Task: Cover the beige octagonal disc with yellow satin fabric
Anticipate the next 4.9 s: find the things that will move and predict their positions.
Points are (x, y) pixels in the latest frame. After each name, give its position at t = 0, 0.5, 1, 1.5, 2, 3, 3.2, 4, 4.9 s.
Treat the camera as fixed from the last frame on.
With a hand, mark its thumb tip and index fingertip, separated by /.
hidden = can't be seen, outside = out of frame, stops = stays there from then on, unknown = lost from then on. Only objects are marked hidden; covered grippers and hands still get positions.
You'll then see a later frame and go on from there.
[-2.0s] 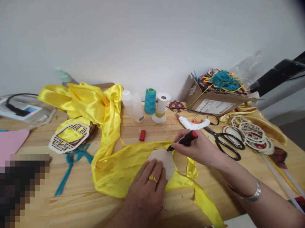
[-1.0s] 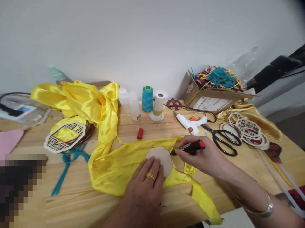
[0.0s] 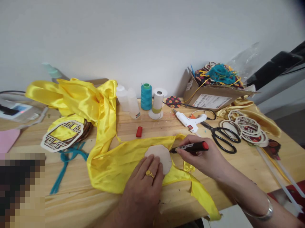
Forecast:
black marker with red end: (190, 148) (192, 155) (195, 165) (193, 164) (194, 158) (193, 160) (193, 155) (176, 138) (156, 137)
left hand: (159, 177)/(163, 166) (159, 177)/(163, 166) (159, 177)/(163, 166) (153, 177)/(161, 165) (154, 177)/(162, 165) (156, 177)/(162, 165) (155, 177)/(162, 166) (159, 177)/(163, 168) (166, 189)/(163, 174)
right hand: (178, 150)/(180, 153) (180, 158)/(180, 160) (181, 169)/(183, 171) (180, 168)/(182, 170) (181, 160)/(184, 162) (181, 165)/(183, 167) (181, 160)/(184, 160) (164, 145)/(166, 139) (150, 143)/(150, 144)

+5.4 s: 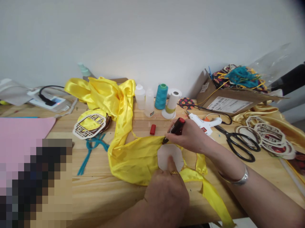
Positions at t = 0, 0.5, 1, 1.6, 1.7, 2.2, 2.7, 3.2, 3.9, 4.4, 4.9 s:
black marker with red end: (175, 130) (172, 133) (169, 135) (168, 138) (166, 140) (160, 140) (166, 134) (160, 139) (169, 129) (200, 145) (214, 153)
left hand: (175, 187)/(175, 171) (178, 191)/(177, 172) (179, 194)/(177, 179) (179, 195)/(177, 187) (178, 196)/(176, 188) (180, 194)/(178, 192) (181, 192)/(178, 188) (181, 192)/(178, 192) (181, 187)/(177, 176) (180, 190)/(176, 172) (166, 166)/(168, 167)
right hand: (168, 135)/(169, 136) (167, 139)/(166, 141) (164, 141)/(163, 142) (163, 145)/(161, 145) (162, 148)/(160, 148) (159, 148)/(165, 149) (162, 142)/(161, 144) (160, 149)/(163, 149) (165, 135)/(165, 138) (189, 146)/(190, 147) (200, 150)/(203, 151)

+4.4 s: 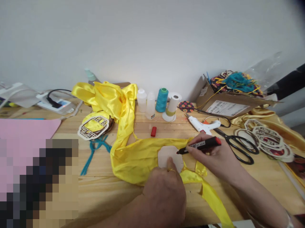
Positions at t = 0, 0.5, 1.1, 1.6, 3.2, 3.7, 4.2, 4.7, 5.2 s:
black marker with red end: (199, 146) (213, 155) (177, 198) (171, 202) (200, 204) (213, 189) (244, 178) (256, 144) (208, 156)
left hand: (180, 192)/(176, 174) (166, 168)/(169, 169) (161, 153)/(169, 160) (161, 155)/(167, 161) (163, 154)/(167, 162) stops
right hand: (188, 148)/(190, 149) (199, 151)/(202, 152) (178, 195)/(166, 183) (172, 192)/(161, 185) (190, 202)/(187, 189) (198, 186)/(199, 184) (225, 171)/(227, 162) (241, 153)/(239, 138) (205, 165)/(201, 147)

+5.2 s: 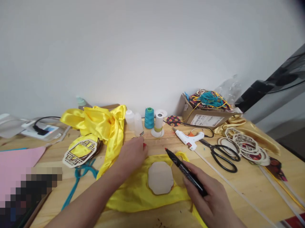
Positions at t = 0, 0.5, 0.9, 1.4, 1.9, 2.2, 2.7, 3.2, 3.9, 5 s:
yellow satin fabric: (132, 190) (132, 190) (132, 190) (132, 190) (132, 190) (132, 190) (132, 190) (138, 187) (140, 177) (146, 187)
black marker with red end: (186, 172) (185, 180) (181, 183) (178, 186) (223, 143) (218, 141) (222, 143) stops
red marker cap: (144, 146) (150, 152) (153, 159) (156, 172) (210, 133) stops
left hand: (148, 145)/(147, 147) (151, 154)/(149, 145) (151, 160)/(158, 158) (151, 175)/(160, 168) (134, 153)/(133, 141) (135, 159)/(139, 150) (140, 161)/(144, 152) (141, 166)/(133, 150) (145, 157)/(140, 163) (151, 165)/(148, 167)
right hand: (188, 180)/(182, 163) (186, 186)/(181, 172) (184, 190)/(178, 178) (182, 192)/(174, 181) (228, 149)/(224, 141) (218, 147)/(214, 140) (166, 157)/(163, 154) (163, 179)/(165, 181) (165, 178)/(164, 181) (164, 183)/(166, 180)

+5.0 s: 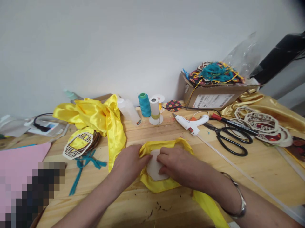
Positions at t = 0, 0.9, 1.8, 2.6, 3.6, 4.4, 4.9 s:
beige octagonal disc: (157, 165) (157, 165) (157, 165) (155, 158) (153, 155) (156, 156) (154, 155)
yellow satin fabric: (145, 174) (138, 179) (131, 172) (128, 168) (122, 165) (126, 167) (119, 163)
left hand: (148, 153)/(146, 155) (147, 150)/(149, 159) (149, 151)/(149, 146) (151, 151)/(154, 144) (145, 147)/(150, 140) (146, 147)/(152, 140) (140, 142)/(149, 140)
right hand: (162, 170)/(164, 167) (162, 169)/(163, 166) (160, 172)/(157, 131) (166, 136)/(168, 121) (160, 136)/(160, 146) (159, 134)/(168, 144) (157, 144)/(156, 143)

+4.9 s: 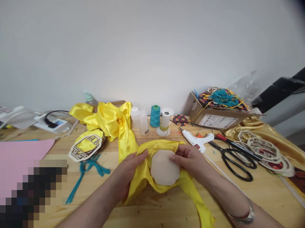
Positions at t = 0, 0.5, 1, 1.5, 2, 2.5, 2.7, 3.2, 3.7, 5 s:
beige octagonal disc: (165, 167) (164, 163) (164, 163) (176, 144) (163, 159) (161, 162) (160, 162) (161, 160) (163, 166) hidden
yellow satin fabric: (142, 171) (141, 167) (142, 167) (145, 165) (141, 169) (140, 169) (141, 178) (143, 180) (144, 181) (146, 177)
left hand: (152, 152)/(159, 151) (145, 146)/(159, 148) (144, 146)/(157, 148) (143, 147)/(156, 148) (144, 148)/(157, 150) (145, 149)/(158, 151) (154, 159)/(161, 152) (159, 162)/(158, 148) (159, 167)/(159, 150) (155, 168)/(161, 162)
right hand: (170, 157)/(166, 155) (169, 159)/(173, 141) (167, 183)/(164, 145) (175, 160)/(176, 133) (169, 172)/(166, 140) (169, 172)/(164, 144) (167, 171)/(163, 146) (171, 164)/(172, 143) unknown

